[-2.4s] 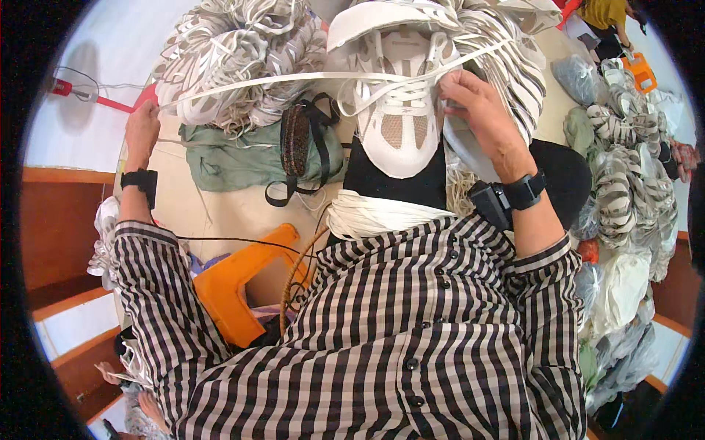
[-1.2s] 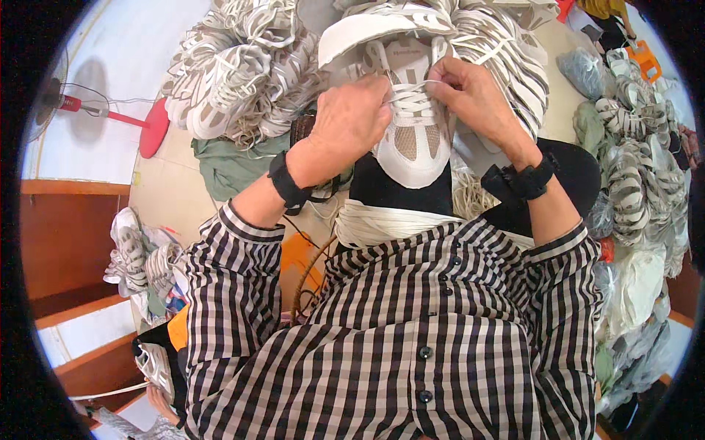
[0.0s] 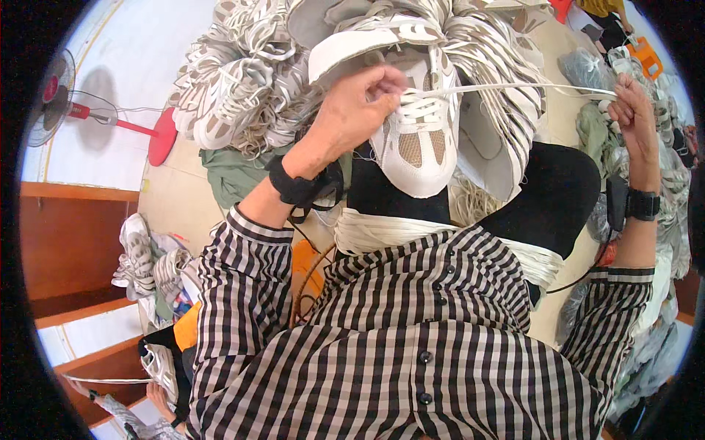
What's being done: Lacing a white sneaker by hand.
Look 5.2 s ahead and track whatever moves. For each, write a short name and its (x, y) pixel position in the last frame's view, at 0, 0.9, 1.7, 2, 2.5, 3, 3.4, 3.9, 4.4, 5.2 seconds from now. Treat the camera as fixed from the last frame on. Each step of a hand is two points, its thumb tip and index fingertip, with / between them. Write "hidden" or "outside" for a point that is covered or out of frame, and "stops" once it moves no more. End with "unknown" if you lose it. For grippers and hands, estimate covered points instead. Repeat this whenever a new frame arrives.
white and tan sneaker upper: (416, 130) (410, 131) (407, 129) (408, 129) (406, 127) (405, 125) (401, 123) (398, 130) (407, 122) (406, 126)
flat white shoelace: (424, 101) (414, 104) (408, 103) (409, 103) (409, 102) (407, 104) (403, 104) (398, 112) (405, 103) (407, 110)
left hand: (396, 99)/(402, 91) (389, 95)/(395, 93) (334, 106)/(335, 93) (318, 107)/(321, 104) (285, 110)/(293, 96) (240, 140)/(244, 124) (154, 175)/(155, 166) (141, 204)/(139, 201) (151, 201)/(151, 193) (370, 96)/(376, 87)
right hand: (619, 78)/(616, 76) (511, 78)/(511, 56) (506, 80)/(498, 64) (543, 68)/(537, 55) (586, 85)/(585, 79) (644, 150)/(642, 139) (680, 204)/(684, 193) (686, 208)/(686, 201) (488, 102)/(481, 99) (445, 94)/(442, 90)

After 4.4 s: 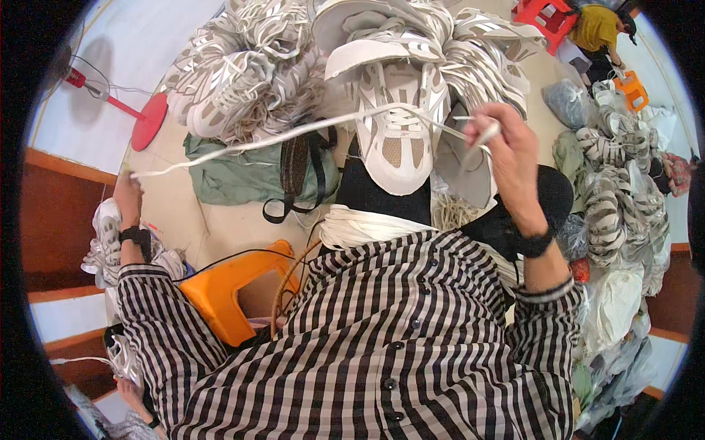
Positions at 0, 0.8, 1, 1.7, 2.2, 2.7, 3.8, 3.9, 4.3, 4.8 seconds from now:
white and tan sneaker upper: (401, 130) (401, 132) (402, 133) (404, 135) (404, 134) (402, 135) (399, 135) (399, 134) (393, 135) (385, 134)
flat white shoelace: (401, 112) (403, 118) (403, 119) (405, 121) (406, 120) (404, 120) (395, 119) (394, 118) (386, 120) (375, 121)
left hand: (134, 182)/(135, 173) (371, 101)/(378, 94) (372, 104)/(374, 98) (377, 107)/(377, 99) (376, 107)/(377, 98) (376, 102)/(380, 91) (368, 106)/(382, 99) (365, 109)/(381, 100) (361, 111)/(367, 107) (362, 106)/(367, 96)
right hand: (479, 117)/(474, 113) (439, 107)/(437, 104) (439, 110)/(438, 105) (440, 105)/(437, 101) (440, 105)/(438, 99) (436, 104)/(433, 100) (412, 102)/(415, 97) (412, 104)/(418, 101) (412, 105)/(416, 101) (392, 106)/(392, 103)

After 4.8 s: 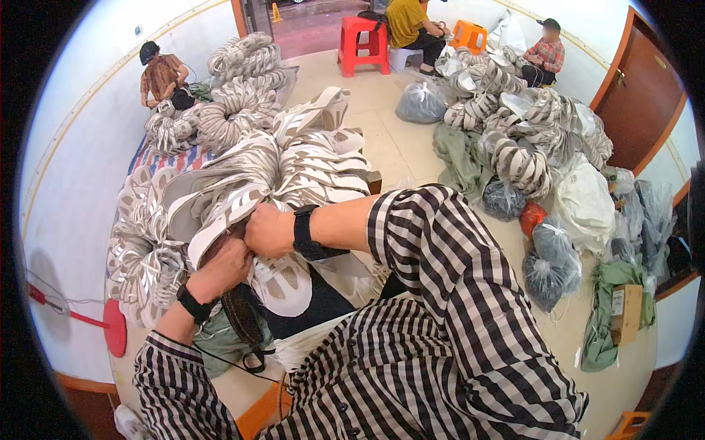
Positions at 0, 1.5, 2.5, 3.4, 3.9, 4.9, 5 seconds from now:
flat white shoelace: (261, 264) (266, 267) (297, 215) (269, 246) (257, 253) (268, 244) (264, 243)
left hand: (246, 259)/(245, 249) (370, 360)/(366, 354) (273, 221)/(265, 211) (219, 278)/(218, 270) (174, 289)/(172, 287) (129, 344)/(128, 342) (129, 355)/(127, 353)
right hand: (264, 245)/(264, 242) (334, 245)/(331, 243) (373, 144)/(362, 164) (390, 162)/(390, 159) (291, 265)/(297, 259) (280, 234)/(279, 234) (281, 235)/(279, 234)

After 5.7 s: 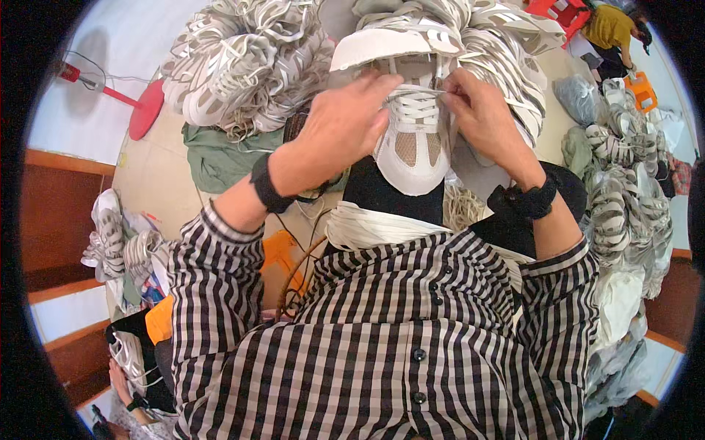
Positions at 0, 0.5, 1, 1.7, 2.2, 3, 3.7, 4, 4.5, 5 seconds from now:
flat white shoelace: (415, 101) (426, 101) (426, 99) (424, 102) (424, 100) (428, 101) (423, 104) (424, 103) (426, 102) (437, 111)
left hand: (388, 107)/(398, 86) (391, 87)/(395, 79) (390, 85)/(394, 85) (395, 90)/(388, 97) (394, 74)/(395, 67) (404, 105)/(406, 84) (384, 99)/(381, 87) (376, 96)/(379, 88) (388, 103)/(389, 100) (330, 358)/(347, 368)
right hand: (447, 95)/(449, 89) (482, 95)/(480, 93) (491, 87)/(487, 83) (497, 88)/(495, 88) (495, 102)/(491, 101) (562, 75)/(563, 76) (545, 78)/(540, 74) (553, 105)/(556, 102) (579, 127)/(574, 109) (395, 357)/(369, 332)

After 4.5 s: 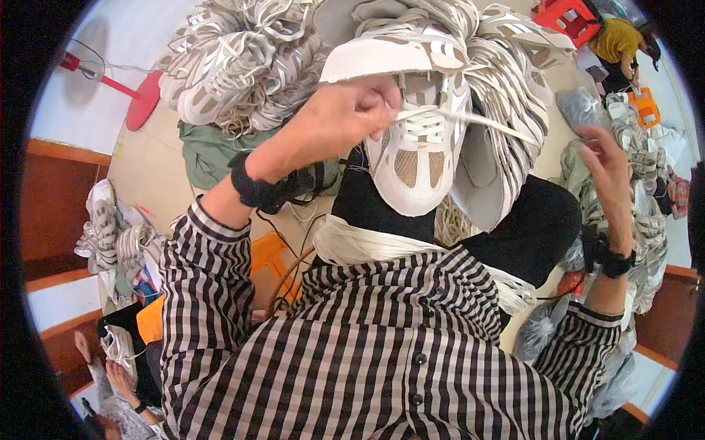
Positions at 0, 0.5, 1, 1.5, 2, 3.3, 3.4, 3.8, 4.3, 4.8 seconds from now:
white and tan sneaker upper: (418, 144) (420, 162) (427, 157) (424, 131) (422, 136) (419, 150) (419, 151) (420, 151) (413, 152) (413, 150)
flat white shoelace: (426, 118) (437, 152) (452, 117) (442, 101) (441, 104) (426, 125) (426, 126) (429, 127) (419, 133) (416, 131)
unlaced white and tan sneaker upper: (394, 55) (394, 55) outside (387, 23) (383, 30) (392, 36) stops
left hand: (387, 116)/(387, 113) (315, 388)/(331, 398) (407, 31)/(417, 26) (416, 68)/(417, 57) (417, 80)/(420, 65) (436, 73)/(432, 64) (434, 73)/(430, 64) (414, 84)/(412, 62) (411, 99)/(408, 89) (412, 103)/(409, 85)
right hand: (582, 150)/(579, 130) (377, 387)/(353, 366) unknown

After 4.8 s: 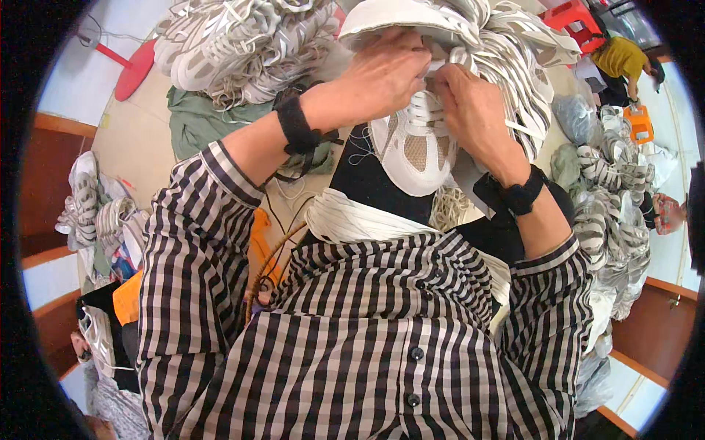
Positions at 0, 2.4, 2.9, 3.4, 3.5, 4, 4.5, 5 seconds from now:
white and tan sneaker upper: (418, 129) (445, 128) (445, 128) (445, 128) (445, 128) (423, 119) (418, 121) (417, 121)
flat white shoelace: (422, 110) (481, 135) (455, 113) (444, 112) (439, 103) (421, 96) (417, 99) (411, 101)
left hand: (422, 81)/(420, 64) (384, 97)/(387, 106) (420, 130)/(440, 97) (453, 105)/(444, 125) (439, 98)/(433, 115) (415, 66)/(406, 61) (410, 71)/(406, 72) (395, 71)/(395, 70)

